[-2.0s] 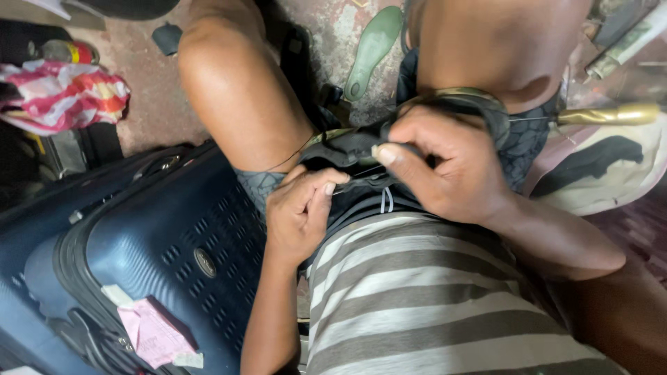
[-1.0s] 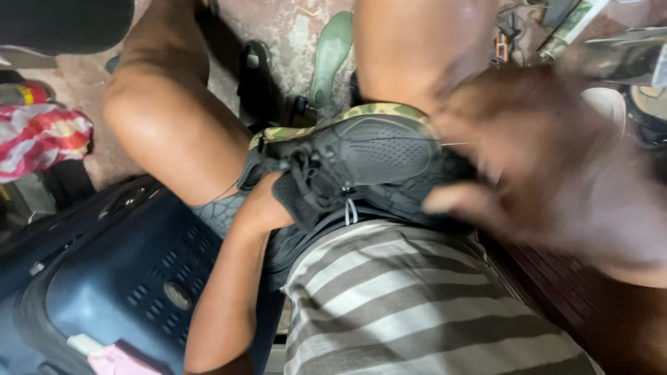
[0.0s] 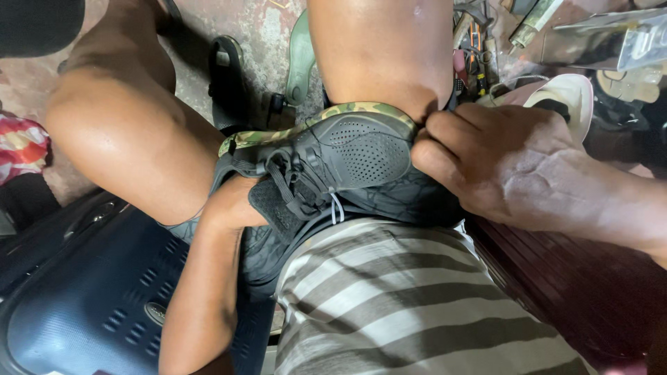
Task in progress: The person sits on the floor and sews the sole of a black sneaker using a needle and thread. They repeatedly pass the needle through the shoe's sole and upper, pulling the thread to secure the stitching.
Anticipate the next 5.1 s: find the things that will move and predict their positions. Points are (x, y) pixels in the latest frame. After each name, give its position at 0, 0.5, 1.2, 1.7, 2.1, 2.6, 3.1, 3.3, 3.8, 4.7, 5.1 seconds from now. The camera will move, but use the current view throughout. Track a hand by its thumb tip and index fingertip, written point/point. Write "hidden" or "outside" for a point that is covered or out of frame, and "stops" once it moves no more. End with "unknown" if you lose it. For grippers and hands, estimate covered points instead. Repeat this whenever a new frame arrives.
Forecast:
black sneaker with camouflage sole: (318, 161) (316, 157) (300, 159) (297, 166) (315, 163) (347, 135) (356, 140) (357, 137) (351, 143) (367, 153) (323, 176)
brass-handled stitching awl: (422, 135) (415, 142) (449, 131) hidden hidden hidden hidden hidden (537, 128) (561, 138) (575, 145)
black sewing thread: hidden hidden hidden hidden hidden (234, 190) (255, 187) (457, 159) (458, 141) (415, 151) (164, 163)
left hand: (298, 185)/(303, 155) (299, 179)/(305, 148) (278, 194)/(279, 166) (275, 194)/(279, 170) (253, 206)/(259, 190) (440, 195)/(436, 149) (454, 157)/(458, 138) (460, 144)/(463, 129) (452, 137)/(450, 129) (388, 128)/(403, 116) (180, 173)/(192, 163)
right hand: (464, 161)/(444, 151) (445, 141)/(428, 144) (442, 123)/(441, 121) (428, 157)/(489, 131) (473, 142)/(525, 122) (466, 169)/(517, 135) (477, 165)/(512, 134) (466, 186)/(481, 152) (479, 163)/(462, 168) (440, 160)/(441, 155) (451, 211)/(448, 110)

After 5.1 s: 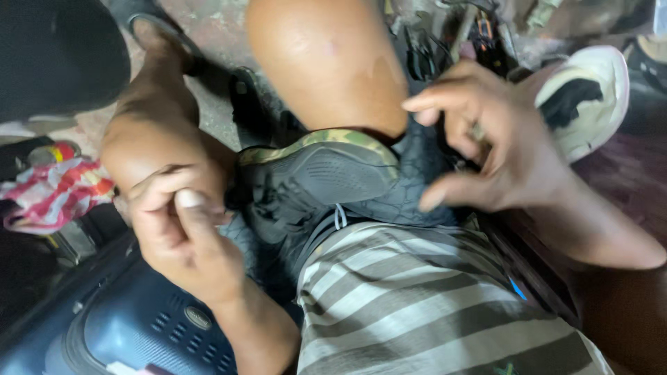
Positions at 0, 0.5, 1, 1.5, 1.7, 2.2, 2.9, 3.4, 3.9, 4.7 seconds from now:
black sneaker with camouflage sole: (311, 177) (315, 168) (319, 164) (314, 163) (314, 162) (320, 159) (310, 167) (309, 166) (323, 164) (329, 158)
brass-handled stitching awl: (477, 130) (424, 155) (418, 148) (411, 151) (410, 150) (411, 150) (411, 144) (410, 140) (426, 144) (429, 134)
black sewing thread: (172, 172) (221, 210) (461, 109) (463, 106) (467, 101) (470, 102) (274, 183) (214, 207) (219, 173) (201, 206)
left hand: (185, 180)/(195, 171) (186, 239)/(186, 228) (250, 220)/(250, 211) (244, 222)/(239, 212) (245, 213)/(245, 208) (254, 211)/(249, 205) (252, 227)/(231, 243) (63, 303)/(92, 292) (86, 223)/(96, 223) (373, 183)/(293, 101)
right hand: (429, 204)/(418, 107) (375, 179)/(356, 124) (380, 180)/(361, 120) (375, 186)/(357, 121) (374, 187)/(357, 121) (373, 184)/(356, 118) (367, 185)/(347, 122) (367, 181)/(343, 120) (379, 179)/(364, 118) (375, 160)/(353, 112)

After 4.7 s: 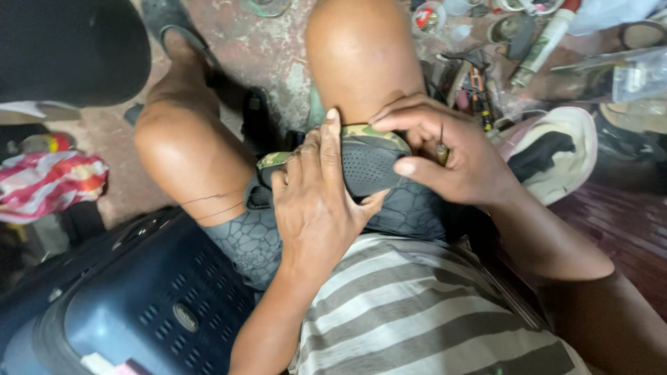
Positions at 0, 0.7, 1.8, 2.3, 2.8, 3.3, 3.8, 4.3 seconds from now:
black sneaker with camouflage sole: (349, 165) (330, 173) (320, 191) (330, 187) (331, 185) (347, 178) (333, 180) (328, 190)
brass-handled stitching awl: (442, 149) (502, 116) (443, 96) (399, 195) (399, 191) (415, 179) (444, 174) (478, 168)
black sewing thread: (214, 205) (380, 113) (202, 211) stops
left hand: (383, 193)/(326, 110) (366, 206)/(294, 114) (361, 224)/(302, 138) (364, 214)/(313, 138) (357, 212)/(317, 134) (372, 203)/(346, 131) (370, 209)/(342, 130) (263, 228)/(238, 189)
right hand: (391, 169)/(376, 125) (453, 106)/(427, 102) (438, 72)/(428, 60) (425, 196)/(396, 186) (423, 200)/(389, 185) (451, 206)/(421, 181) (414, 189)/(416, 181) (303, 285)/(267, 243)

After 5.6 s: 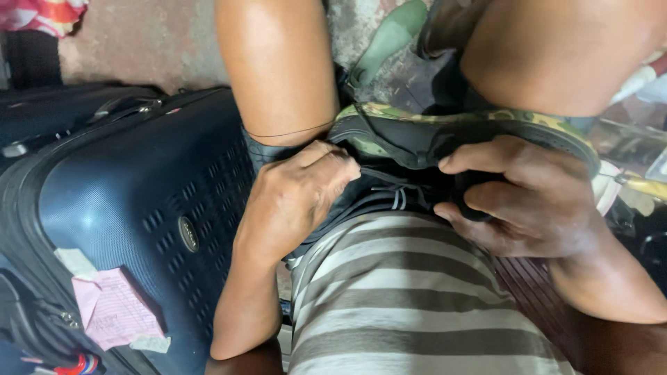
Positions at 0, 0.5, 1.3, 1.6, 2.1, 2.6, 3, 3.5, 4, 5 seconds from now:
black sneaker with camouflage sole: (453, 138) (455, 135) (433, 124) (435, 123) (412, 135) (369, 156) (362, 153) (366, 153) (361, 151) (351, 144)
brass-handled stitching awl: (638, 183) (638, 183) (638, 183) (638, 183) (638, 183) (593, 154) (539, 149) (576, 154) (561, 148) (534, 137)
black sewing thread: (292, 133) (296, 134) (302, 134) (302, 135) (289, 130) (280, 127) (273, 124) (278, 123) hidden hidden
left hand: (351, 173)/(352, 166) (337, 190)/(333, 182) (380, 169)/(380, 159) (363, 146)/(362, 142) (372, 195)/(384, 171) (360, 188)/(369, 151) (346, 188)/(356, 158) (351, 176)/(361, 148) (349, 174)/(359, 146) (336, 170)/(348, 142)
right hand: (435, 202)/(479, 203) (434, 202)/(482, 197) (409, 201)/(458, 193) (424, 198)/(456, 188) (421, 217)/(430, 199) (564, 165)/(567, 131) (569, 161)/(553, 155) (556, 161)/(546, 147) (559, 161)/(548, 136) (522, 160)/(568, 152)

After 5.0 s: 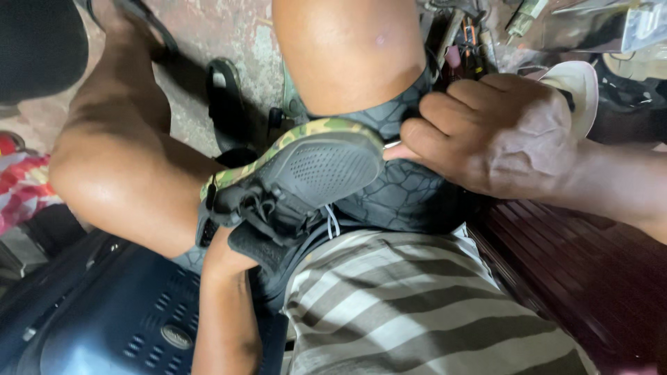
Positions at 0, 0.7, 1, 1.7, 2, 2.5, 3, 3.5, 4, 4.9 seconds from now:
black sneaker with camouflage sole: (292, 182) (307, 183) (298, 174) (299, 174) (301, 172) (301, 186) (320, 183) (337, 175) (266, 212) (286, 184)
brass-handled stitching awl: (392, 145) hidden hidden hidden hidden (488, 156) (494, 138) (476, 151) (412, 199) (438, 168)
black sewing thread: hidden hidden hidden (422, 161) (443, 145) (404, 152) (388, 164) (353, 147) (190, 230) (253, 164)
left hand: (281, 217)/(281, 187) (201, 227)/(195, 211) (426, 187)/(409, 157) (443, 187)/(434, 129) (439, 155)/(428, 143) (392, 136)/(386, 120) (363, 149)/(361, 120) (308, 135)/(305, 106) (96, 256)/(89, 225) (175, 183)/(189, 157)
right hand: (401, 165)/(445, 134) (443, 146)/(494, 117) (452, 165)/(496, 128) (448, 165)/(474, 141) (451, 156)/(484, 136) (423, 194)/(418, 159) (430, 177)/(424, 166) (410, 169)/(410, 170) (334, 235)/(303, 195) (370, 188)/(359, 165)

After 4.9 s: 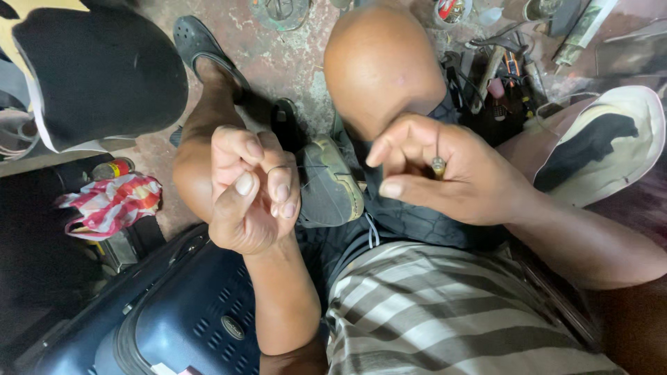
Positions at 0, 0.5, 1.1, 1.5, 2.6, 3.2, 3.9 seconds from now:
black sneaker with camouflage sole: (323, 187) (343, 181) (355, 178) (361, 177) (361, 180) (369, 178) (321, 188)
brass-handled stitching awl: (438, 165) (441, 156) (442, 161) (475, 144) (451, 155) (473, 151) hidden
black sewing thread: (297, 167) (340, 160) (358, 162) (396, 164) (376, 165) (389, 165) (397, 180)
left hand: (243, 179)/(252, 161) (299, 171)/(310, 148) (323, 175)/(332, 154) (339, 177)/(347, 159) (341, 174)/(351, 161) (349, 171)/(358, 160) (424, 199)/(406, 129)
right hand: (390, 188)/(381, 169) (404, 173)/(413, 171) (407, 171)/(411, 165) (432, 168)/(432, 162) (401, 185)/(407, 173) (424, 174)/(430, 168) (426, 200)/(432, 174)

